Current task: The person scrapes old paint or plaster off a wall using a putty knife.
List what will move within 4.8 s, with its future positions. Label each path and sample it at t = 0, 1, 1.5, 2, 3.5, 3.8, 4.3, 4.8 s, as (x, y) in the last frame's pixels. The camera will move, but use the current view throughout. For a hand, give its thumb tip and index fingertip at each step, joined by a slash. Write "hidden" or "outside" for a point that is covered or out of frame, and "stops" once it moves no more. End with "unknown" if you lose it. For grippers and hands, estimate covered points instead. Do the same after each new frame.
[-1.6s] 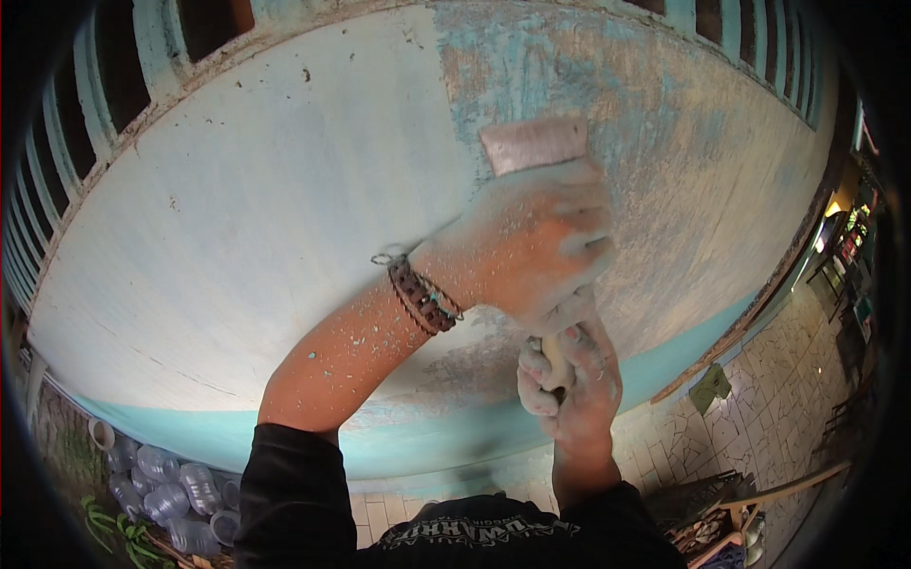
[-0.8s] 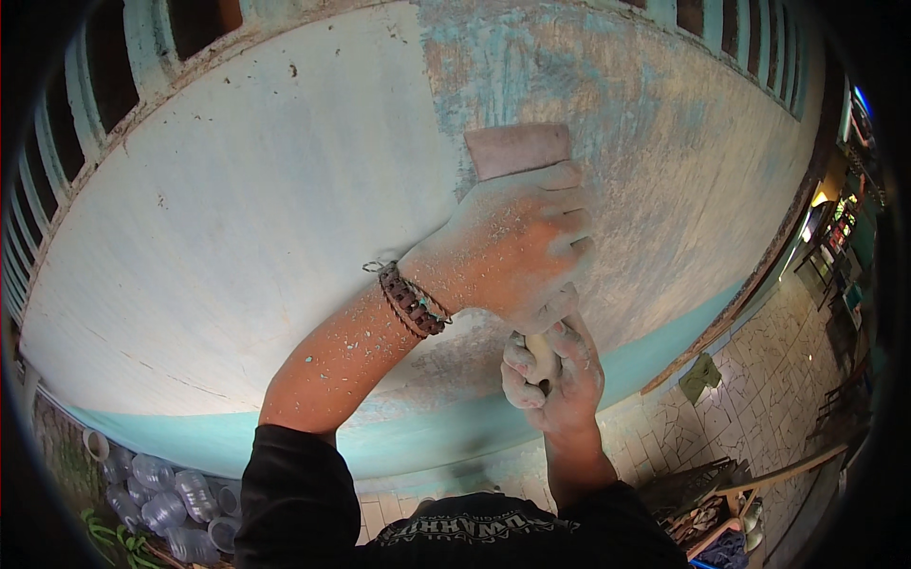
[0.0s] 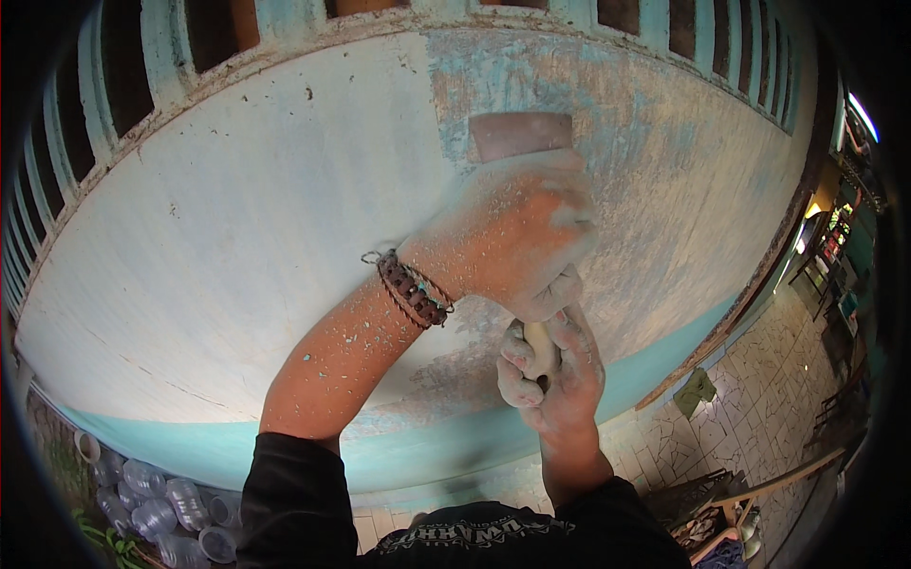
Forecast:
wide metal putty knife: (521, 141) (522, 154) (505, 166) (520, 179) (518, 173) (512, 173) (507, 201) (502, 170)
left hand: (559, 275)/(552, 245) (550, 277)/(542, 253) (542, 299)/(533, 269) (546, 302)/(543, 273) (548, 312)/(542, 277) (543, 314)/(537, 280) (533, 315)/(527, 290) (527, 304)/(521, 276)
right hand: (562, 313)/(526, 286) (561, 321)/(529, 299) (550, 324)/(519, 317) (553, 335)/(521, 313) (549, 335)/(520, 313) (539, 340)/(513, 332) (536, 344)/(510, 335) (521, 333)/(501, 319)

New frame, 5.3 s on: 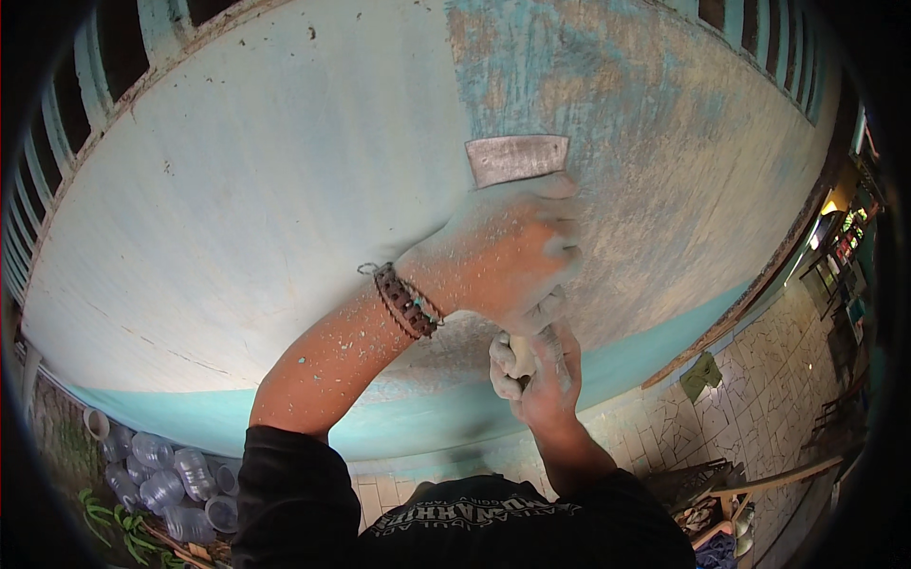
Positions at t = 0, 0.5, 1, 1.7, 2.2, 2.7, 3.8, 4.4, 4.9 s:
wide metal putty knife: (518, 162) (514, 117) (511, 171) (511, 178) (519, 154) (517, 215) (507, 196) (513, 195) (517, 177)
left hand: (541, 293)/(532, 264) (538, 272)/(521, 238) (533, 294)/(521, 267) (527, 308)/(523, 276) (533, 292)/(518, 262) (533, 347)/(536, 310) (525, 328)/(521, 297) (529, 325)/(525, 293) (536, 322)/(534, 280)
right hand: (540, 314)/(512, 306) (525, 301)/(504, 264) (526, 323)/(500, 323) (522, 333)/(500, 319) (520, 324)/(500, 318) (534, 355)/(513, 346) (523, 341)/(495, 340) (523, 341)/(496, 337) (532, 331)/(509, 320)

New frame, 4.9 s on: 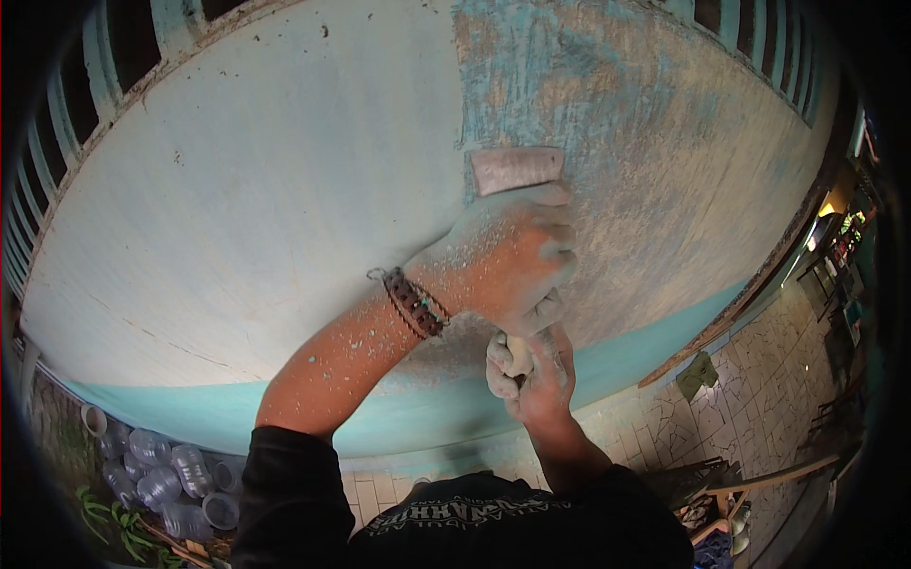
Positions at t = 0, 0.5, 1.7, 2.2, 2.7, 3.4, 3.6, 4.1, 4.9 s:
wide metal putty knife: (518, 172) (511, 186) (513, 171) (504, 208) (499, 232) (503, 204) (507, 170) (507, 171) (502, 139)
left hand: (535, 312)/(534, 272) (553, 307)/(537, 269) (542, 297)/(532, 267) (535, 326)/(525, 287) (519, 333)/(510, 304) (527, 317)/(519, 289) (534, 297)/(525, 269) (528, 298)/(521, 269) (536, 272)/(529, 236)
right hand: (532, 321)/(509, 310) (552, 316)/(527, 298) (541, 322)/(516, 297) (521, 339)/(507, 333) (520, 341)/(501, 345) (524, 329)/(501, 329) (528, 321)/(505, 317) (518, 324)/(503, 302) (530, 284)/(502, 285)

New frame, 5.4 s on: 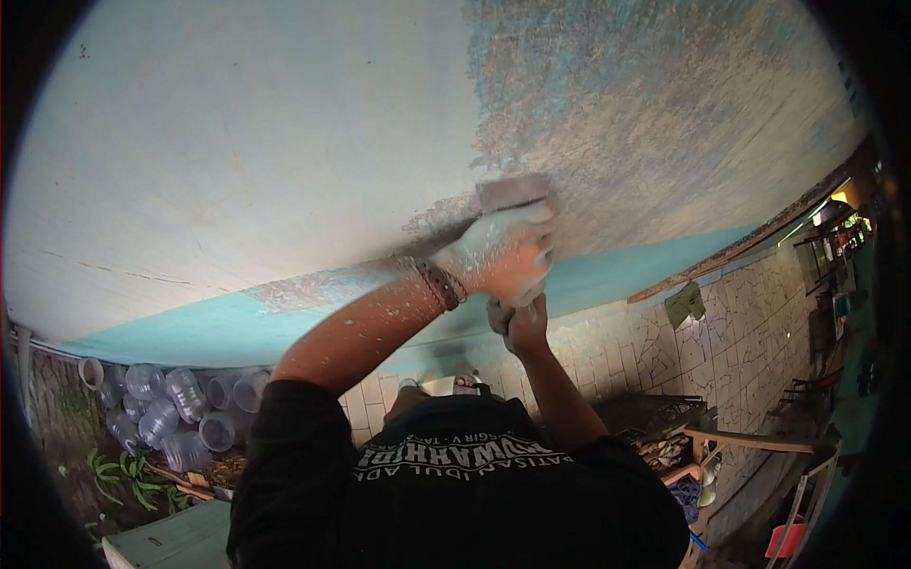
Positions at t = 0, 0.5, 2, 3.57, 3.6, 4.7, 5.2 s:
wide metal putty knife: (514, 196) (497, 211) (482, 194) (469, 199) (469, 201) (486, 170) (495, 95)
left hand: (525, 281)/(523, 256) (550, 279)/(543, 272) (555, 270)/(542, 256) (530, 287)/(521, 271) (528, 288)/(520, 271) (539, 277)/(528, 259) (558, 239)/(546, 214)
right hand: (518, 284)/(505, 305) (549, 301)/(543, 295) (564, 289)/(552, 270) (535, 305)/(514, 287) (532, 306)/(512, 289) (533, 297)/(516, 282) (549, 265)/(527, 237)

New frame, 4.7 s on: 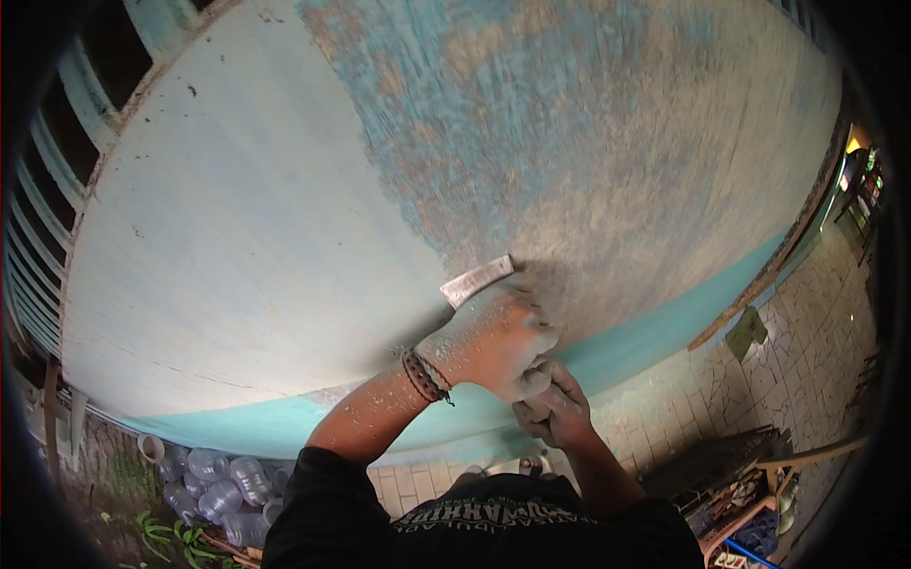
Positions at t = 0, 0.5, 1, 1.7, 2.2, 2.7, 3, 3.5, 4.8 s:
wide metal putty knife: (478, 282) (464, 222) (503, 272) (507, 142) (512, 79) (514, 52) (509, 46) (510, 49) (480, 326)
left hand: (533, 365)/(519, 352) (533, 334)/(516, 317) (492, 125)/(484, 29) (451, 155)/(429, 60) (496, 186)/(525, 101) (489, 160)/(531, 73) (488, 155)/(523, 67) (493, 165)/(530, 75) (483, 345)/(500, 346)
right hand: (537, 381)/(522, 370) (539, 354)/(517, 333) (546, 332)/(523, 306) (552, 269)/(549, 196) (567, 242)/(553, 173) (564, 218)/(560, 150) (567, 205)/(557, 142) (568, 225)/(566, 154) (530, 373)/(525, 346)

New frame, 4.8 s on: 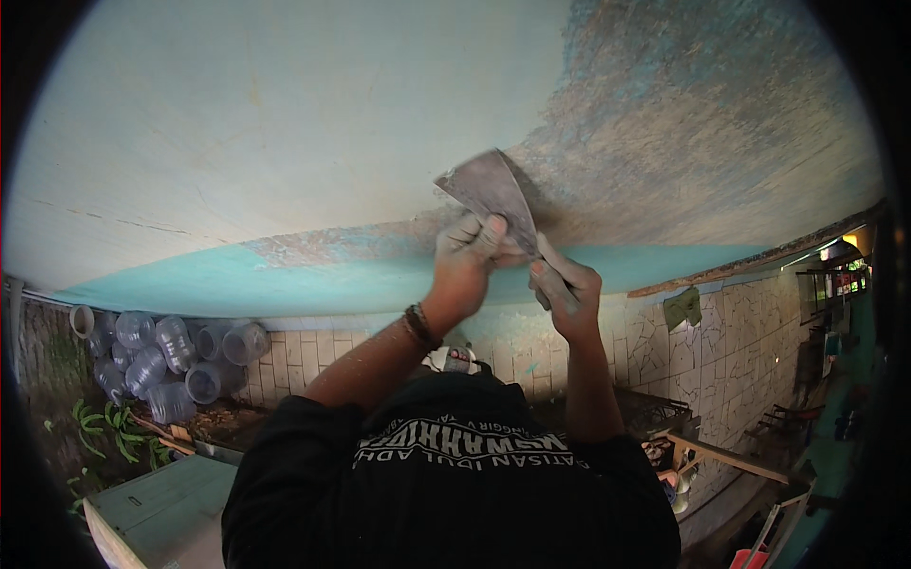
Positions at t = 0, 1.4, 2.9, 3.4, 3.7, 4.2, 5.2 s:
wide metal putty knife: (495, 198) (493, 242) (487, 228) (491, 227) (494, 219) (498, 205) (505, 214)
left hand: (497, 220)/(514, 228) (483, 253)/(481, 268) (475, 236)/(472, 248) (484, 237)/(483, 244) (485, 229)/(490, 232) (495, 221)/(495, 239) (503, 227)/(512, 242)
right hand: (537, 269)/(538, 236) (489, 288)/(479, 308) (481, 278)/(471, 298) (483, 278)/(471, 295) (488, 276)/(471, 288) (496, 277)/(480, 299) (520, 281)/(516, 301)

